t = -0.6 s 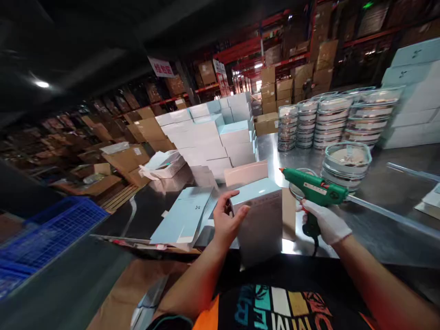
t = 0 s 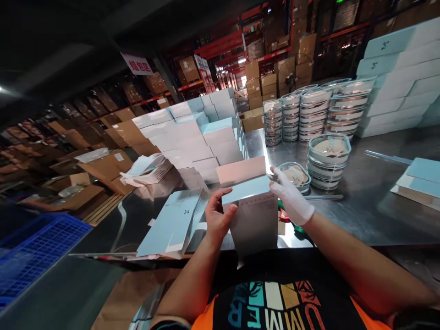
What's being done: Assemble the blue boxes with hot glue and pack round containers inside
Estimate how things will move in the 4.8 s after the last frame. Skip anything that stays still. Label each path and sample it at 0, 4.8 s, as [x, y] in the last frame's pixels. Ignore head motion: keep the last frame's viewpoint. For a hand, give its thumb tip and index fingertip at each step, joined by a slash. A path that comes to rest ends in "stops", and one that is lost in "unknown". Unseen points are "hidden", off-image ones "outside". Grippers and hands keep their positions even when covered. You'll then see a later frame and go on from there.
green hot glue gun: [294, 223] [276, 219]
light blue cardboard box: [251, 213] [243, 227]
left hand: [235, 205]/[229, 191] [239, 220]/[232, 208]
right hand: [267, 182]/[264, 168] [263, 225]/[270, 227]

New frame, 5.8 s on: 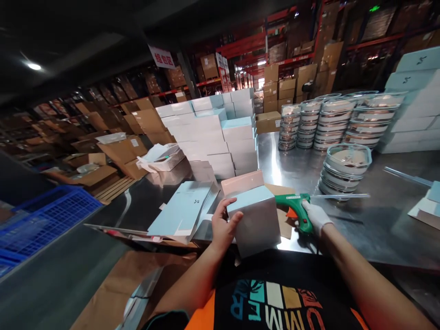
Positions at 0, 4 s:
light blue cardboard box: [253, 218] [236, 120]
left hand: [240, 212]/[234, 202] [205, 263]/[206, 262]
right hand: [301, 195]/[299, 207] [342, 248]/[335, 240]

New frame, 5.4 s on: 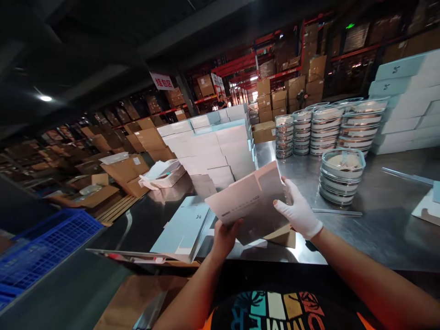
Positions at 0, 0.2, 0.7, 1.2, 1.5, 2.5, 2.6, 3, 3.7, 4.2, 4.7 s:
green hot glue gun: [290, 211] [290, 211] [290, 211] [290, 211] [291, 211] [295, 208] [301, 191] [298, 195] [293, 201] [300, 234] [300, 234]
light blue cardboard box: [249, 204] [249, 208] [250, 234] [261, 215] [259, 211] [249, 222] [248, 219] [254, 211] [253, 219] [267, 220] [262, 222]
left hand: [244, 218]/[239, 219] [238, 219]/[236, 224] [236, 236]/[249, 233] [249, 221]/[235, 195] [253, 223]/[227, 189] [228, 205]/[226, 198] [231, 204]/[227, 195] [250, 207]/[240, 195] [239, 202]/[232, 193] [257, 212]/[251, 198] [254, 218]/[258, 207]
right hand: [273, 196]/[281, 173] [295, 198]/[286, 187] unknown

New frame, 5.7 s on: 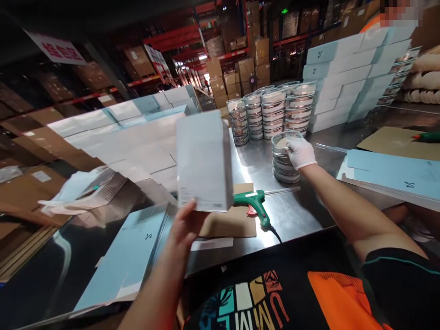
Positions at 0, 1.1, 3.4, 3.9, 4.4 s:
green hot glue gun: [253, 203] hidden [269, 199] [267, 192] [258, 200]
light blue cardboard box: [204, 162] [237, 211] [223, 218] stops
round lidded glass container: [286, 143] [234, 204] hidden hidden hidden
left hand: [197, 198]/[198, 191] [232, 235]/[218, 215] [216, 220]/[208, 208] [222, 220]/[212, 209] [207, 216]/[203, 205]
right hand: [287, 149]/[286, 151] [250, 212]/[255, 181] [258, 214]/[261, 213] [253, 200]/[260, 208] [256, 185]/[256, 190]

